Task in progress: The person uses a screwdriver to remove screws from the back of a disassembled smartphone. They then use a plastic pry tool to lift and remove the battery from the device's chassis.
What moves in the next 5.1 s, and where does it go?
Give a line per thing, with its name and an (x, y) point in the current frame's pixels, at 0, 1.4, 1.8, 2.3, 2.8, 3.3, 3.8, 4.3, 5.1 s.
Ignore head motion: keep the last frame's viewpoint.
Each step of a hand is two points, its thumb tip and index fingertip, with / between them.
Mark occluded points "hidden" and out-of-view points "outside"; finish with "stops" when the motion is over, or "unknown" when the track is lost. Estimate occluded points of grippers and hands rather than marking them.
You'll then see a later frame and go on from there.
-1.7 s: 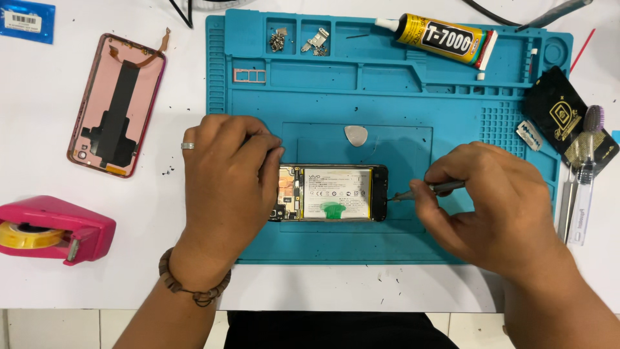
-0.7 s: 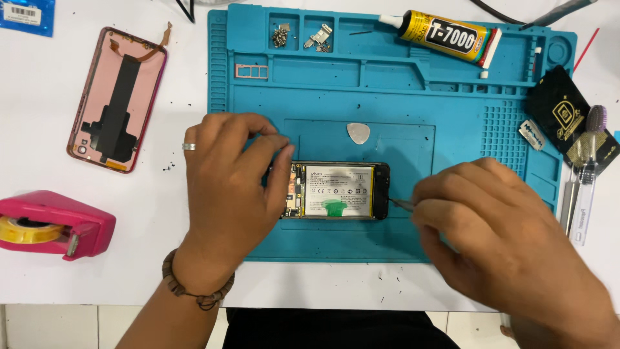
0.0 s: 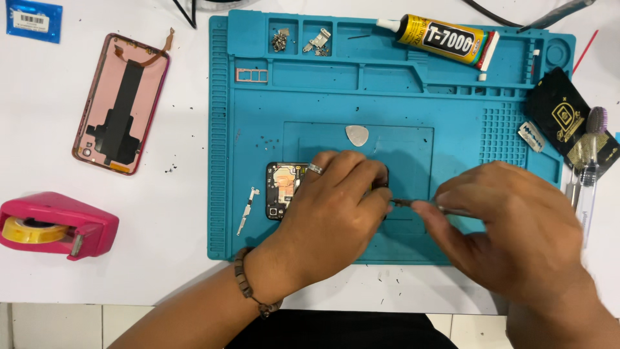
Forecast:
silver precision screwdriver: (448, 209) (401, 190) (450, 202) (445, 181) (406, 191) (453, 199) (423, 210) (384, 232) (399, 230)
left hand: (390, 200)/(380, 198) (318, 164)/(314, 164) (371, 191)/(369, 183) (349, 183)/(346, 179) (356, 189)/(352, 178) (357, 181)/(356, 191) (272, 140)/(275, 139) (275, 146)/(278, 141) (352, 205)/(356, 223)
right hand: (415, 201)/(442, 206) (428, 208)/(404, 191) (415, 191)/(449, 199) (411, 168)/(440, 163) (431, 205)/(410, 184) (416, 189)/(447, 190) (396, 208)/(419, 209) (373, 237)/(397, 252) (397, 235)/(425, 235)

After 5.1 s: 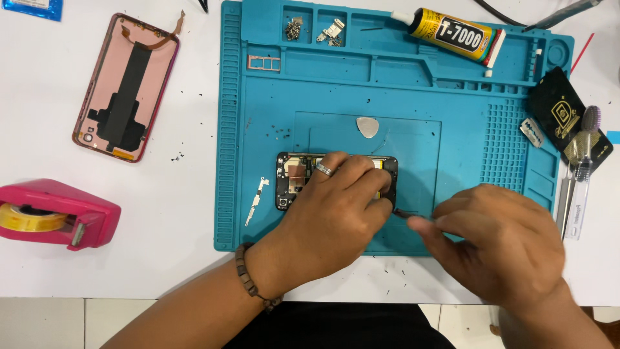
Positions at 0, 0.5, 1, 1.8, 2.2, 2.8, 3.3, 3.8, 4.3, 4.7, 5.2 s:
silver precision screwdriver: (415, 216) (456, 219) (423, 222) (465, 233) (489, 170) (463, 162) (484, 144) (456, 144) (473, 176) stops
black plastic speaker cover: (392, 182) (392, 182) (392, 182) (392, 182) (392, 182) (394, 185) (364, 156) (251, 100) (247, 101) (252, 101) (256, 105)
orange flex ribbon cable: (154, 47) (154, 47) (154, 47) (154, 47) (154, 47) (154, 47) (154, 47) (154, 47) (154, 47) (154, 47) (169, 33)
left hand: (367, 193)/(369, 211) (298, 141)/(297, 148) (284, 143)/(282, 145) (404, 212)/(399, 208) (306, 141)/(313, 137) (396, 222)/(395, 151) (370, 182)/(367, 117) (271, 128)/(233, 63) (266, 127)/(230, 62) (268, 124)/(230, 62) (143, 41)/(150, 39)
right hand: (412, 222)/(442, 221) (429, 204)/(461, 210) (439, 235)/(431, 229) (446, 235)/(485, 229) (484, 161)/(525, 162) (470, 154)/(499, 157) (485, 147)/(506, 153) (464, 156)/(468, 155) (446, 130)/(461, 127) (455, 106)/(463, 102) (460, 114)/(467, 113)

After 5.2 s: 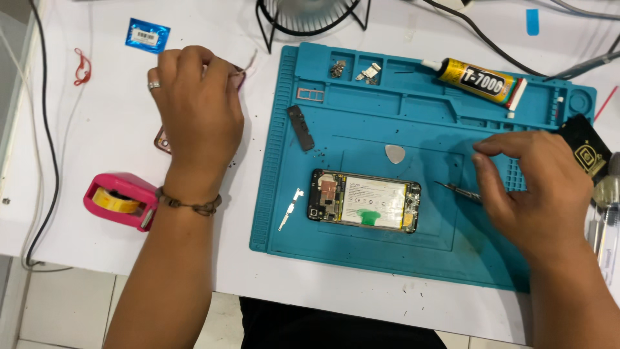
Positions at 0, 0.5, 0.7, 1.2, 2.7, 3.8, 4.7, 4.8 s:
orange flex ribbon cable: (242, 72) (427, 185) (417, 192) (398, 215) (376, 190) (354, 191) (353, 188) (352, 200)
left hand: (225, 78)/(230, 76) (422, 197)/(420, 195) (421, 217)/(416, 194) (405, 212)/(409, 188) (366, 190)/(369, 179) (325, 182)/(331, 178) (349, 198)/(344, 177) (344, 187)/(346, 194)
right hand: (479, 150)/(485, 149) (428, 197)/(418, 193) (426, 189)/(416, 194) (402, 204)/(401, 206) (395, 206)/(383, 193) (361, 193)/(348, 178) (359, 197)/(360, 184) (364, 199)/(360, 188)

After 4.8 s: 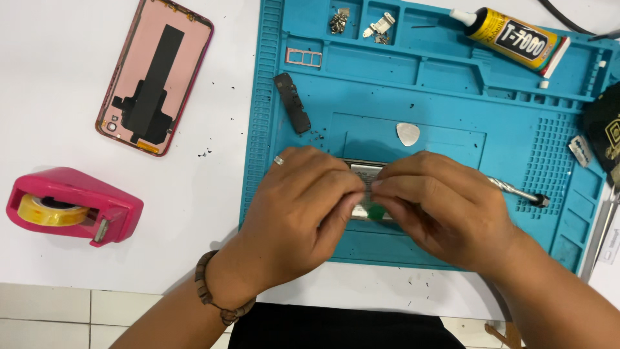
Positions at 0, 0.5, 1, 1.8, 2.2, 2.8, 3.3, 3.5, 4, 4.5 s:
orange flex ribbon cable: (360, 196) (357, 274) (343, 274) (360, 214) (367, 187) (350, 173) (352, 173) (353, 174) (378, 179) (426, 186)
white phone battery: (370, 192) (372, 190) (387, 185) (411, 110) stops
left hand: (358, 191)/(358, 196) (325, 251)/(328, 250) (332, 251)/(332, 250) (343, 213)/(345, 216) (344, 187)/(349, 165) (317, 186)/(333, 178) (334, 184)/(335, 177) (336, 183)/(336, 173) (352, 193)/(342, 174) (414, 180)/(406, 181)
right hand: (380, 203)/(375, 188) (372, 218)/(388, 218) (386, 216)/(395, 211) (398, 249)/(402, 173) (385, 186)/(377, 181) (360, 175)/(358, 174) (360, 177)/(358, 170) (359, 177)/(359, 173) (422, 187)/(409, 168) (468, 183)/(467, 171)

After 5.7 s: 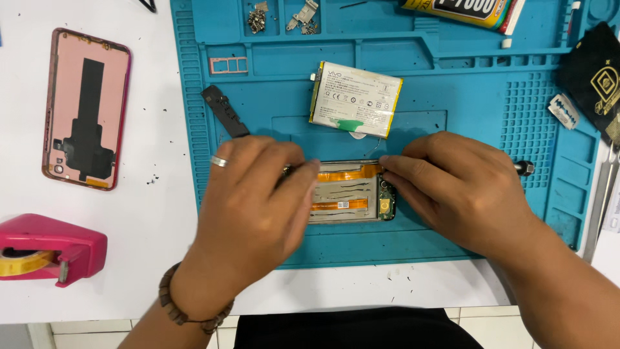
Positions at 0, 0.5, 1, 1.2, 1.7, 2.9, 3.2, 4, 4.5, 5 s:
orange flex ribbon cable: (342, 175) (340, 176) (371, 173) (375, 173) (374, 174) (347, 182) (337, 188) (336, 185) (325, 185) (339, 182)
left hand: (310, 177)/(312, 166) (307, 192)/(317, 174) (366, 211)/(359, 173) (374, 213)/(366, 168) (369, 201)/(372, 173) (333, 209)/(325, 174) (308, 187)/(304, 174) (303, 205)/(303, 184) stops
right hand: (386, 172)/(386, 158) (389, 176)/(389, 161) (390, 175)/(388, 163) (392, 172)/(388, 166) (392, 173)/(387, 166) (388, 182)/(388, 188) (385, 184)/(388, 186) (383, 187)/(368, 178) (360, 196)/(329, 186) (391, 192)/(368, 179)

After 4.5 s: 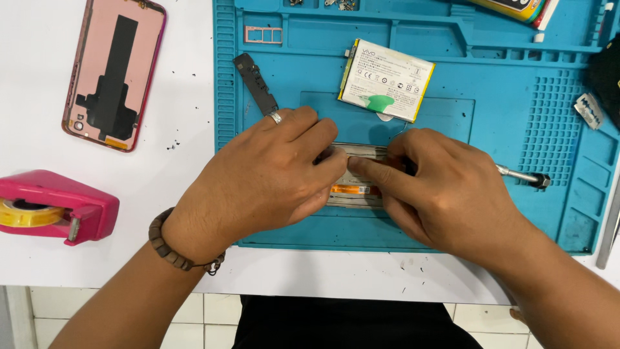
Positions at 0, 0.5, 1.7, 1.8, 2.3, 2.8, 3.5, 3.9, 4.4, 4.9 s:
orange flex ribbon cable: (351, 161) (364, 160) (410, 156) (410, 156) (400, 158) (390, 159) (386, 160) (386, 160) (386, 160) (408, 175)
opened smartphone chassis: (351, 178) (351, 178) (351, 178) (351, 178) (351, 178) (351, 178) (351, 178) (351, 178) (351, 178) (387, 187)
left hand: (327, 176)/(327, 157) (329, 179)/(328, 154) (401, 209)/(403, 150) (400, 209)/(403, 150) (412, 207)/(404, 150) (403, 211)/(402, 158) (383, 215)/(376, 141) (383, 210)/(352, 144) (382, 222)/(388, 133) (442, 227)/(421, 150)
right hand: (386, 173)/(356, 161) (416, 174)/(395, 158) (449, 165)/(420, 156) (446, 165)/(420, 156) (430, 165)/(419, 155) (450, 154)/(439, 136) (423, 161)/(411, 139) (420, 166)/(403, 146) (429, 161)/(425, 126) (447, 191)/(436, 169)

